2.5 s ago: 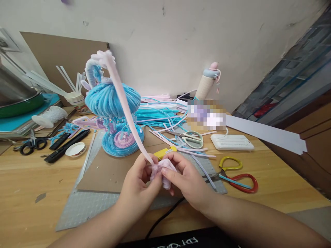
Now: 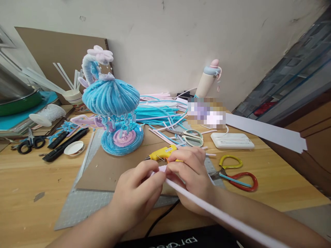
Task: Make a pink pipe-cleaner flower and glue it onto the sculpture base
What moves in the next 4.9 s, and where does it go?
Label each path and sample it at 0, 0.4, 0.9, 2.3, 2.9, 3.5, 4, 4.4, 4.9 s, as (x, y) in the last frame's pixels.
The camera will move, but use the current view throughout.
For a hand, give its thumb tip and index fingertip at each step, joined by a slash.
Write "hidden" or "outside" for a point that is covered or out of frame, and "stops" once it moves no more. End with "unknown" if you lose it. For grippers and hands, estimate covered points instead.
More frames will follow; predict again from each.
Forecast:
pink pipe-cleaner flower with long stem: (162, 170) (161, 171) (161, 168) (167, 176) (171, 179) (172, 175) (171, 170) stops
left hand: (155, 176)/(165, 178) (157, 177)/(163, 183) (155, 174)/(163, 176) (164, 174)/(158, 161) (155, 175)/(159, 178) (155, 173)/(160, 169) (157, 164)/(159, 162) (158, 164)/(157, 166) (151, 166)/(159, 168)
right hand: (170, 170)/(167, 173) (173, 171)/(167, 174) (181, 162)/(177, 167) (165, 169)/(164, 157) (167, 169)/(167, 159) (167, 165)/(169, 157) (167, 160)/(173, 155) stops

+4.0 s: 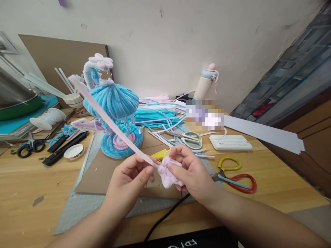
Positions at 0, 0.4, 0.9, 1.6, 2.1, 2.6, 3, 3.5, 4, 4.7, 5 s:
pink pipe-cleaner flower with long stem: (170, 172) (169, 173) (170, 172) (169, 174) (169, 177) (169, 178) (170, 177) (170, 180) (167, 172) (161, 172) (162, 175)
left hand: (156, 167)/(158, 164) (157, 167)/(156, 168) (150, 169)/(158, 170) (161, 178)/(156, 170) (160, 177)/(157, 173) (157, 178)/(155, 176) (162, 182)/(154, 161) (162, 183)/(152, 165) (153, 176)/(151, 170) (164, 172)/(158, 170) (163, 173)/(162, 173)
right hand: (165, 163)/(171, 158) (164, 163)/(170, 158) (165, 162)/(170, 158) (164, 164)/(169, 160) (164, 167)/(168, 162) (163, 168)/(169, 163) (166, 167)/(171, 159) (165, 169)/(170, 159) (164, 166)/(168, 153) (165, 174)/(166, 156) (165, 173)/(164, 157)

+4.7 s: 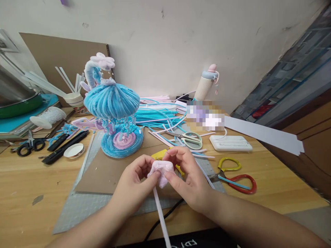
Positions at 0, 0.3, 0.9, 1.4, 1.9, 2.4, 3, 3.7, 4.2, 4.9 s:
pink pipe-cleaner flower with long stem: (161, 172) (162, 174) (163, 175) (162, 179) (167, 170) (164, 171) (158, 174) (155, 173) (145, 175) (145, 175)
left hand: (165, 171)/(159, 169) (164, 173)/(162, 173) (154, 163)/(161, 167) (148, 160)/(149, 182) (152, 160)/(154, 151) (166, 171)/(162, 160) (163, 167)/(158, 164) (159, 166)/(155, 161) (144, 179)/(142, 157) (133, 178)/(145, 187)
right hand: (166, 174)/(167, 156) (165, 173)/(165, 156) (167, 169)/(170, 153) (165, 174)/(166, 155) (169, 162)/(175, 147) (166, 166)/(173, 151) (172, 160)/(178, 148) (173, 158)/(176, 147) (178, 151)/(182, 143) (169, 171)/(171, 159)

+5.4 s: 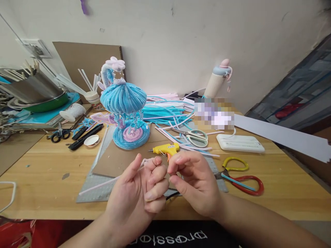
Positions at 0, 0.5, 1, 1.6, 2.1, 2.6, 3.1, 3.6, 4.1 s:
left hand: (147, 155)/(161, 163) (172, 170)/(171, 163) (147, 154)/(172, 157) (145, 156)/(177, 159) (134, 156)/(158, 146) (139, 163)/(159, 151) (147, 165)/(173, 160) (146, 160)/(144, 156) (146, 163)/(155, 161)
right hand: (173, 178)/(176, 167) (170, 179)/(167, 182) (176, 157)/(174, 155) (185, 145)/(183, 153) (179, 163)/(174, 164) (187, 148)/(184, 158) (172, 157)/(171, 161) (177, 145)/(164, 152) (179, 144)/(151, 159)

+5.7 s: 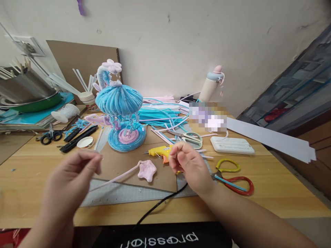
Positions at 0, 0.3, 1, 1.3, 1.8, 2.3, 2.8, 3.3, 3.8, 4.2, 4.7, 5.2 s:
pink pipe-cleaner flower with long stem: (147, 170) (147, 170) (143, 173) (152, 161) (166, 150) (167, 152) (168, 153) (167, 156) (168, 156) (169, 160) (165, 170) (160, 171)
left hand: (103, 158)/(100, 164) (73, 156)/(69, 153) (137, 171)/(136, 157) (146, 158)/(141, 149) (159, 149)/(156, 146) (160, 153)/(158, 151) (159, 156)/(158, 153) (159, 154)/(159, 152) (160, 156)/(160, 153) (159, 160)/(157, 158) (161, 172)/(159, 163) (153, 168)/(152, 162)
right hand: (174, 155)/(170, 159) (160, 166)/(154, 165) (149, 172)/(145, 157) (149, 162)/(149, 158) (159, 151)/(158, 151) (160, 153)/(161, 154) (161, 153)/(162, 154) (159, 154)/(160, 155) (159, 154)/(162, 156) (164, 160)/(167, 157) (167, 174)/(164, 168) (161, 183)/(160, 167)

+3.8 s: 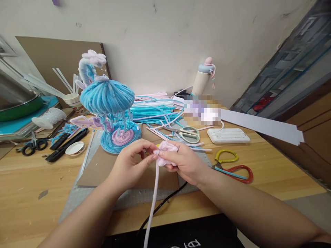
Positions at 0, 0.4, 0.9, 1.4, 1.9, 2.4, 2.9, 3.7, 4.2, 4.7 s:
pink pipe-cleaner flower with long stem: (167, 153) (168, 157) (165, 168) (159, 170) (157, 152) (160, 153) (155, 151) (154, 159) (151, 159) (151, 160)
left hand: (158, 154)/(158, 151) (157, 158)/(155, 156) (160, 171)/(157, 161) (152, 168)/(149, 162) (145, 149)/(147, 146) (150, 154)/(152, 149) (152, 153)/(148, 151) (147, 154)/(147, 154) (147, 157)/(148, 158) (148, 158)/(147, 156)
right hand: (156, 152)/(160, 154) (163, 158)/(166, 154) (168, 172)/(163, 166) (161, 183)/(159, 166) (168, 151)/(159, 140) (166, 141)/(153, 147) (158, 159)/(156, 148) (159, 161)/(155, 156) (159, 164)/(157, 158) (158, 159)/(154, 156)

